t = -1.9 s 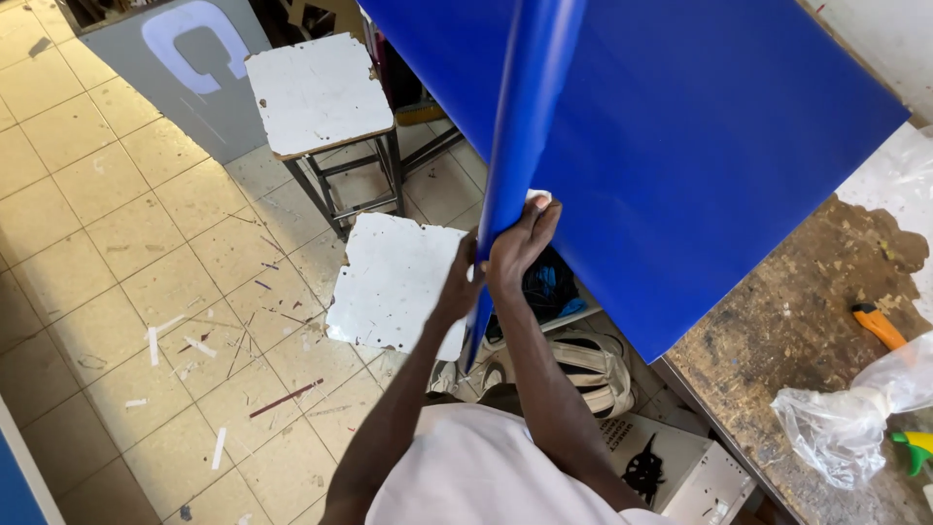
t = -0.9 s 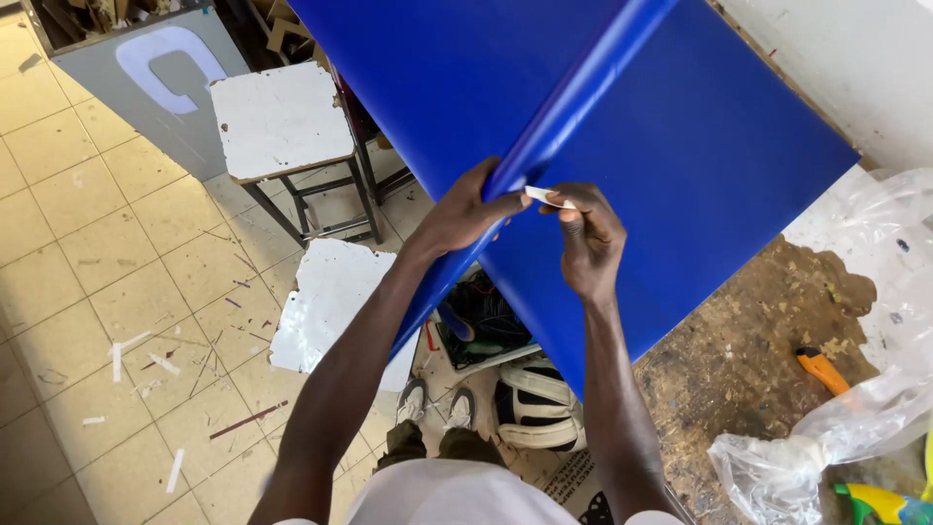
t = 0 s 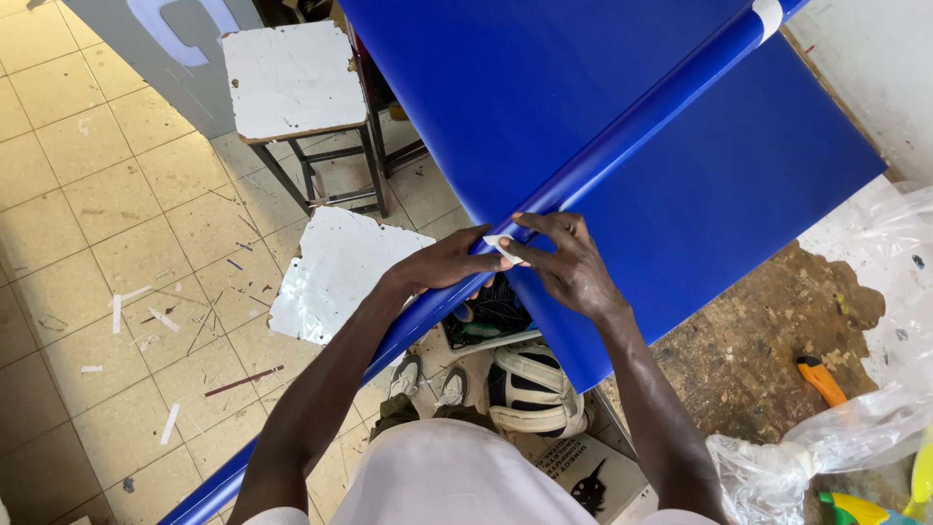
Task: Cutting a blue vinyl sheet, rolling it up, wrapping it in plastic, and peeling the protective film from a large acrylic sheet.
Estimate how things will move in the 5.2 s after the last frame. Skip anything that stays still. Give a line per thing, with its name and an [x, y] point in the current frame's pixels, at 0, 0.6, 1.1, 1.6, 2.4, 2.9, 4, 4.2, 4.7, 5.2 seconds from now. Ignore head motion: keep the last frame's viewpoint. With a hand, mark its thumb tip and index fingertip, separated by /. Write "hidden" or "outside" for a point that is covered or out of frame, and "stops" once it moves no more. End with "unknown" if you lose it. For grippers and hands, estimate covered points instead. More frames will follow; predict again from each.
blue vinyl roll: [499, 242] [482, 248] [483, 246] [472, 267] [347, 229] [264, 159] outside outside outside outside
white tape strip: [504, 248] [484, 249] [481, 252] [470, 273] [346, 237] [259, 164] outside outside outside outside
white tape strip: hidden hidden hidden hidden hidden hidden hidden outside [434, 10] outside
large blue vinyl sheet: [605, 117] [605, 117] [605, 117] [605, 117] [605, 117] [605, 117] outside outside outside [310, 36]
left hand: [512, 264]/[516, 247] [484, 249]/[504, 247] [468, 230]/[491, 253] [461, 248]/[478, 287] [338, 222]/[354, 251] [269, 175]/[274, 177] outside outside outside outside
right hand: [526, 255]/[504, 241] [508, 258]/[486, 260] [503, 264]/[513, 229] [488, 279]/[475, 256] [407, 254]/[408, 236] [332, 210]/[337, 201] [449, 96]/[448, 109] [492, 22]/[492, 28] [440, 32]/[463, 51] outside

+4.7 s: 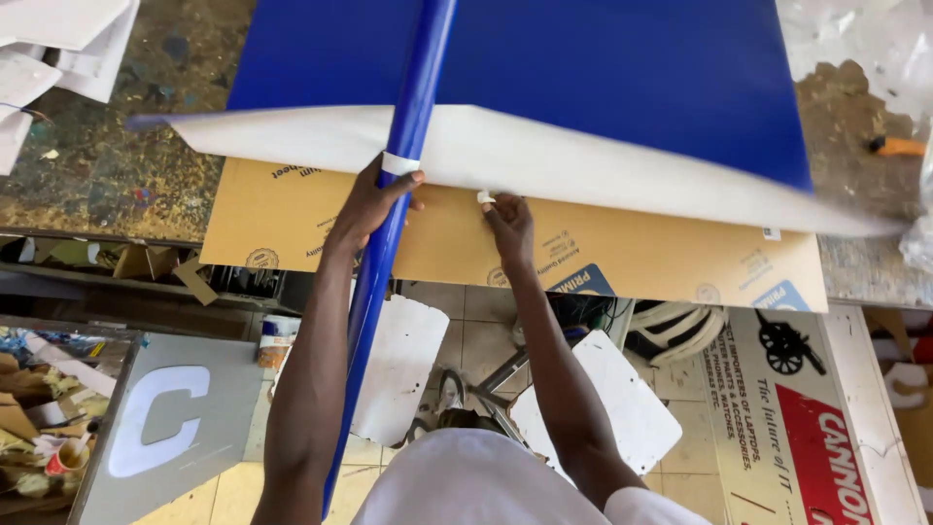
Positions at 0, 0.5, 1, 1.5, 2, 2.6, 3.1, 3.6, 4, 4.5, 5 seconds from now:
blue vinyl roll: [401, 160] [400, 163] [377, 246] [380, 271] [463, 250] [465, 350] [457, 366] [449, 381] [453, 374] [458, 363] [459, 357]
white tape strip: [399, 163] [400, 166] [376, 249] [380, 270] [462, 249] hidden hidden hidden hidden hidden hidden
white tape strip: [485, 198] [454, 220] [446, 332] [381, 393] [451, 347] [466, 473] outside outside outside outside outside
large blue vinyl sheet: [525, 66] [627, 280] stops
left hand: [428, 173]/[412, 160] [422, 174]/[407, 159] [399, 262]/[393, 257] [325, 326]/[331, 271] outside/[385, 507] [422, 522]/[424, 471] outside outside/[397, 521] outside/[401, 500] outside/[403, 494] [409, 524]/[405, 497]
right hand: [482, 204]/[498, 195] [462, 239]/[464, 247] [444, 329]/[447, 318] [385, 383]/[385, 376] [455, 329]/[460, 328] [460, 445]/[462, 444] [459, 508]/[451, 508] outside/[408, 515] [425, 517]/[413, 500] [417, 519]/[419, 508] [430, 522]/[427, 498]

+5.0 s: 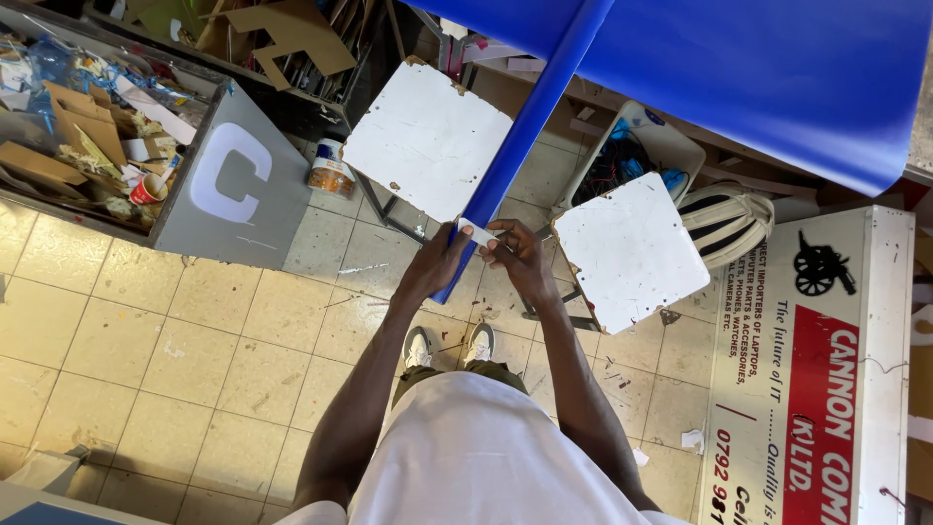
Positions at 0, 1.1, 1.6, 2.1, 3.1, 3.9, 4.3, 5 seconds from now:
blue vinyl roll: [554, 80] [565, 81] [582, 91] [598, 65] [789, 74] outside outside outside
white tape strip: hidden hidden hidden hidden [804, 51] outside outside outside
white tape strip: [475, 232] [495, 242] [520, 251] [541, 265] [691, 388] [924, 355] outside outside
left hand: [475, 226]/[463, 233] [484, 231]/[499, 267] [506, 241]/[514, 256] [534, 259]/[543, 263] [745, 338]/[737, 318] outside outside outside
right hand: [489, 240]/[487, 226] [532, 251]/[530, 246] [529, 278]/[543, 250] [523, 259]/[545, 241] [665, 382]/[694, 356] outside outside outside

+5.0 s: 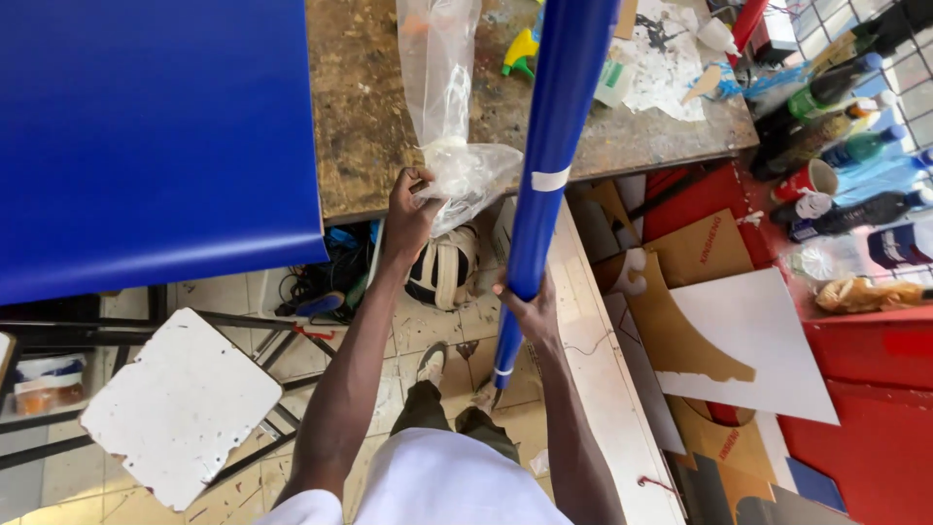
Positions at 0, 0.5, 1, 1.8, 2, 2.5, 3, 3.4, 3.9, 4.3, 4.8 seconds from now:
blue vinyl roll: [545, 190] [558, 277] [442, 375] [409, 417] [413, 409] [416, 408] [412, 368] [420, 346] [407, 343] [392, 356] [418, 431]
white tape strip: [550, 179] hidden hidden [412, 486] [409, 467] [418, 455] [402, 415] [401, 399] [398, 397] [411, 401] [429, 405]
white tape strip: [503, 370] hidden hidden hidden hidden hidden hidden hidden hidden hidden outside
clear plastic sleeve: [440, 88] [424, 126] [364, 158] [377, 154] [395, 139] [386, 113] [419, 137] [453, 161] [408, 189] [374, 181] [184, 211]
left hand: [442, 196]/[433, 176] [377, 208]/[372, 203] [280, 237]/[291, 213] [354, 348]/[375, 321] [380, 343]/[398, 317] [380, 322]/[394, 295] [369, 285]/[372, 302] [378, 325]/[399, 310] [400, 323]/[374, 261] [371, 314]/[363, 268] [220, 281]/[250, 268]
right hand: [490, 288]/[512, 265] [478, 348]/[499, 334] [440, 433]/[453, 410] [379, 414]/[404, 387] [384, 397]/[404, 383] [389, 375]/[404, 365] [388, 359]/[405, 346] [390, 339]/[412, 318] [383, 341]/[399, 320] [359, 385]/[380, 362] [350, 408]/[364, 368]

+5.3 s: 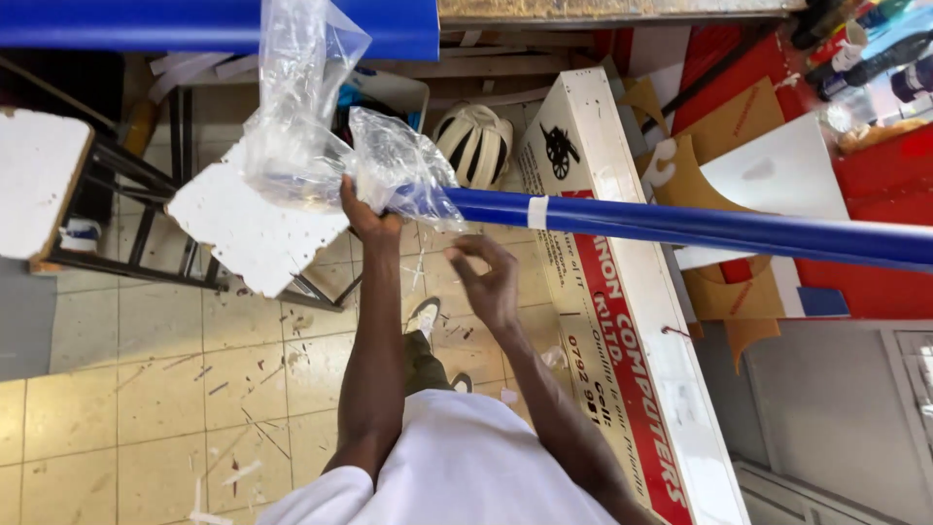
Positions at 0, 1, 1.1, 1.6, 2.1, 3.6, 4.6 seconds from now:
blue vinyl roll: [561, 214] outside outside outside outside outside outside
white tape strip: [538, 213] outside outside hidden hidden hidden hidden
clear plastic sleeve: [303, 124] [527, 298] [525, 342] outside outside outside outside
left hand: [332, 179]/[349, 174] [609, 432]/[626, 443] [600, 442]/[616, 454] outside outside outside outside
right hand: [443, 253]/[449, 244] outside outside outside outside outside outside

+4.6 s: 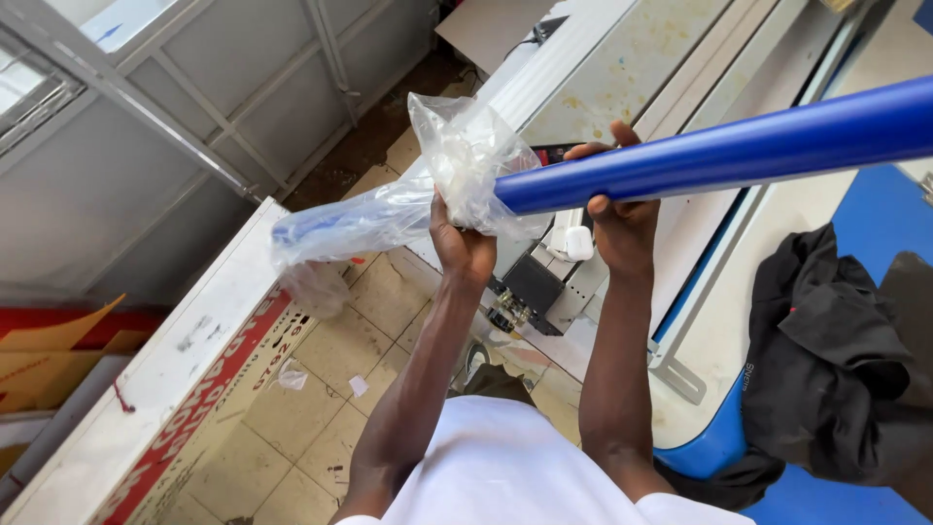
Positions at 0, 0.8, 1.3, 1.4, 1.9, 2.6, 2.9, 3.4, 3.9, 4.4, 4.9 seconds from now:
blue vinyl roll: [561, 185] [557, 297] [484, 478] [486, 517] outside outside outside outside outside outside outside
white tape strip: hidden hidden [645, 356] [663, 424] outside outside outside outside outside outside hidden
clear plastic sleeve: [372, 219] [462, 363] [427, 513] [427, 519] outside outside outside outside outside outside outside
left hand: [434, 182]/[458, 172] [470, 322]/[488, 299] [418, 475]/[427, 442] [424, 485]/[430, 452] outside outside outside/[427, 522] outside outside outside outside
right hand: [589, 203]/[620, 125] [585, 385]/[574, 292] outside outside outside outside outside outside outside outside outside

